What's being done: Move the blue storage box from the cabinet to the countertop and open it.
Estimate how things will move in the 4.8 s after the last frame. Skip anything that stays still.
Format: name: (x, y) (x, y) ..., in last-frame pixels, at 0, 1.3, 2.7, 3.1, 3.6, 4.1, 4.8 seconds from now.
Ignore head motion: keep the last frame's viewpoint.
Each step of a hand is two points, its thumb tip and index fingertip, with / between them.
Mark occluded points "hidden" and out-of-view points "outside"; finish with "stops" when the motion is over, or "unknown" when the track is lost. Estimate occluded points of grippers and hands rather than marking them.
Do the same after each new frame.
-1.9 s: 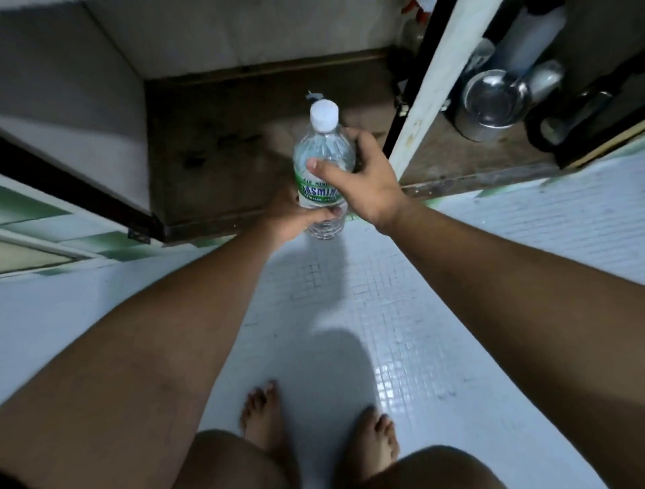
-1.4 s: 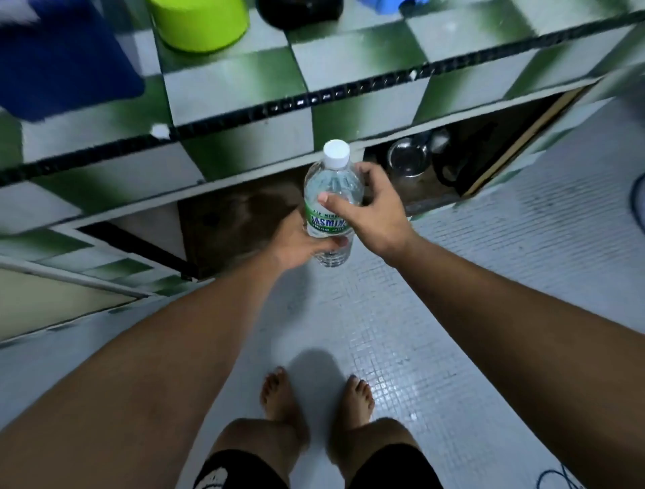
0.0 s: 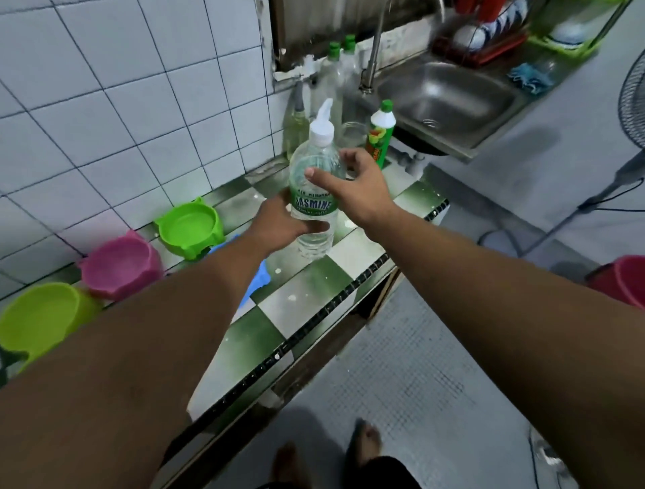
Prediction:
clear water bottle with green label: (315, 192) (327, 146) hidden hidden hidden hidden hidden
left hand: (330, 226)/(310, 197) (311, 207)/(290, 192) outside outside outside outside outside
right hand: (306, 170)/(333, 159) (317, 200)/(329, 194) outside outside outside outside outside

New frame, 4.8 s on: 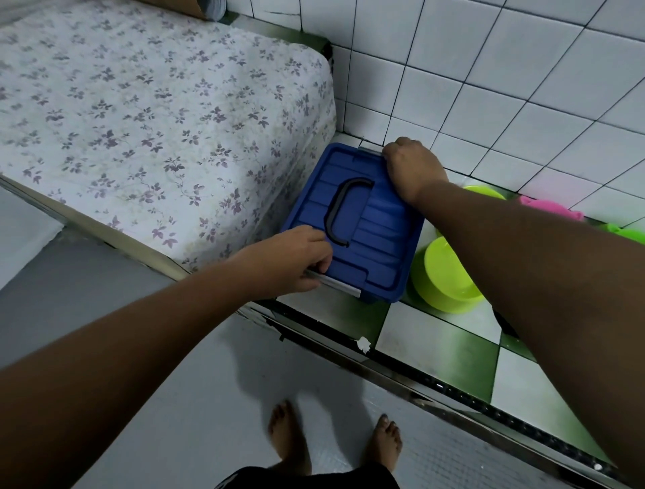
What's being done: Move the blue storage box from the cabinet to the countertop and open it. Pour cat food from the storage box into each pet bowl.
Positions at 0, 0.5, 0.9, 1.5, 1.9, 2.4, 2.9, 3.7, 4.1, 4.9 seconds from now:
blue box lid with black handle: (355, 220) (359, 219) (358, 214) (368, 184) (290, 116) (217, 132) (220, 137) (179, 126) stops
light blue cat food bag: hidden hidden hidden hidden (327, 216) hidden hidden (360, 219) (354, 218) (356, 211)
left hand: (319, 281)/(322, 271) (335, 277)/(332, 246) (307, 207)/(300, 192) (302, 171)/(301, 147) (236, 110)/(206, 74) (156, 123)/(129, 90) (158, 131)/(129, 92) (319, 240)/(327, 210) (318, 221)/(320, 210) (325, 237)/(333, 211)
right hand: (399, 159)/(393, 158) (409, 163)/(418, 158) (416, 203)/(424, 201) (431, 188)/(421, 170) (330, 120)/(364, 83) (217, 120)/(250, 95) (216, 123)/(248, 95) (395, 245)/(399, 224) (386, 251)/(389, 215) (393, 216)/(400, 206)

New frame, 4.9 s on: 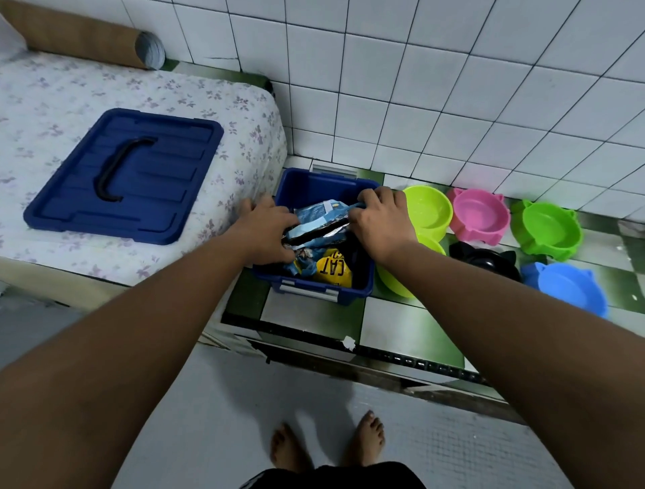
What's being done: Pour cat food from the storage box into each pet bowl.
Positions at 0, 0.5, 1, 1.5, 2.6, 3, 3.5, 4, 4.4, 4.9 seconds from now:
light blue cat food bag: (321, 224) (324, 211) (323, 195) (343, 187) (437, 172) (554, 193) (631, 199) (627, 201) (623, 191) (599, 190)
left hand: (297, 251)/(300, 227) (294, 199)/(287, 210) (287, 160)/(297, 157) (312, 137)/(321, 140) (434, 247)/(413, 180) (557, 248)/(514, 202) (601, 240)/(582, 210) (603, 233)/(571, 208) (599, 208)/(566, 202) (610, 195)/(577, 208)
right hand: (353, 223)/(357, 213) (353, 202)/(362, 199) (351, 184)/(358, 189) (359, 156)/(352, 160) (473, 154)/(426, 163) outside/(582, 214) outside outside (631, 142)/(630, 145) (574, 150)/(580, 144)

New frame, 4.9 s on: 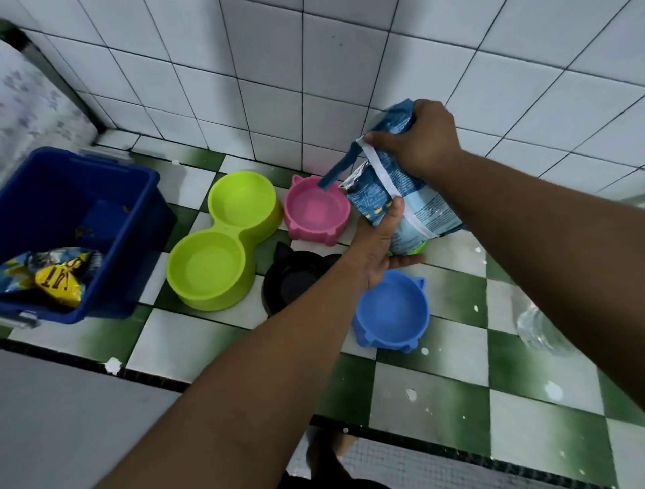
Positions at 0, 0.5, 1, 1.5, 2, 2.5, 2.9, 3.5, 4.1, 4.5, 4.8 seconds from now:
light blue cat food bag: (400, 187) (394, 185) (383, 182) (380, 182) (381, 181) (378, 180) (375, 180) (376, 180) (391, 184) (403, 176) (463, 182)
left hand: (407, 193)/(404, 206) (385, 192)/(408, 211) (376, 190)/(403, 203) (387, 191)/(404, 204) (386, 188)/(406, 203) (384, 189)/(404, 203) (379, 189)/(400, 202) (381, 188)/(400, 203) (398, 194)/(403, 206) (412, 188)/(400, 196) (464, 198)/(446, 203)
right hand: (361, 134)/(390, 125) (358, 131)/(384, 127) (340, 133)/(364, 130) (334, 137)/(360, 135) (339, 134)/(363, 130) (332, 138)/(357, 134) (328, 139)/(353, 133) (330, 139)/(353, 134) (361, 133)/(373, 137) (393, 116)/(401, 128) (458, 120)/(462, 129)

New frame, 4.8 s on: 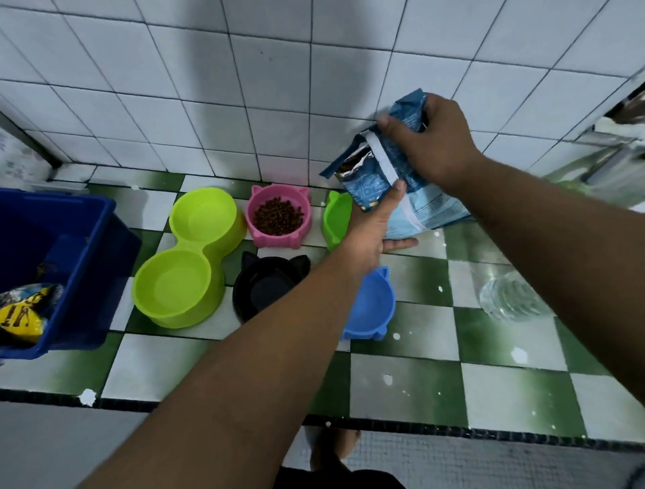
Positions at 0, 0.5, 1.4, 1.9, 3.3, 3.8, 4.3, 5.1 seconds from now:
light blue cat food bag: (401, 171) (427, 202) (411, 201) (411, 198) (417, 197) (438, 192) (439, 195) (333, 268)
left hand: (406, 186)/(395, 193) (432, 211)/(441, 222) (420, 203)/(437, 215) (419, 200)/(439, 215) (414, 200)/(431, 215) (434, 201)/(423, 212) (433, 208)/(415, 212) (327, 275)/(359, 276)
right hand: (381, 115)/(389, 123) (390, 160)/(400, 160) (369, 158)/(382, 160) (367, 157)/(381, 158) (378, 156)/(397, 161) (423, 142)/(424, 149) (427, 137)/(427, 146) (267, 234)/(287, 232)

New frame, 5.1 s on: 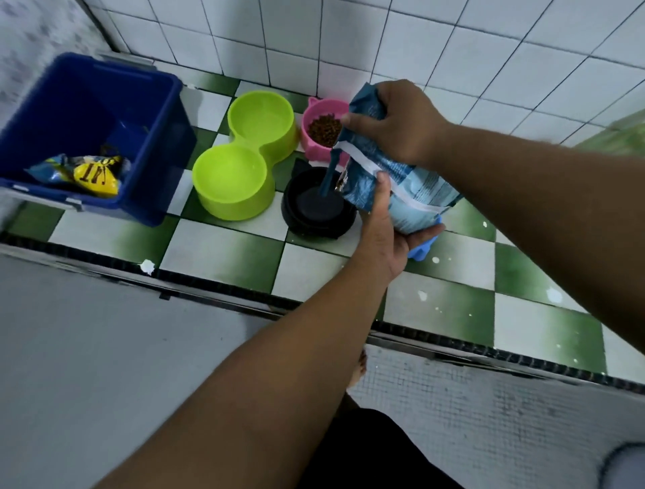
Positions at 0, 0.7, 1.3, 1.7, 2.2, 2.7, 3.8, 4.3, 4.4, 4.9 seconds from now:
light blue cat food bag: (395, 166) (371, 170) (376, 175) (376, 178) (377, 178) (380, 178) (494, 199) (481, 207) (479, 205) (471, 205)
left hand: (387, 175)/(414, 187) (370, 171)/(401, 184) (370, 174)/(409, 189) (369, 177)/(405, 195) (367, 180)/(403, 197) (367, 177)/(402, 197) (489, 195)/(507, 220) (482, 206)/(509, 224) (484, 203)/(509, 222) (475, 204)/(501, 220)
right hand: (342, 114)/(358, 121) (311, 123)/(332, 126) (318, 134)/(340, 140) (319, 134)/(341, 136) (321, 131)/(342, 138) (326, 126)/(345, 135) (451, 146)/(455, 154) (426, 162)/(444, 168) (423, 161)/(440, 164) (416, 162)/(431, 164)

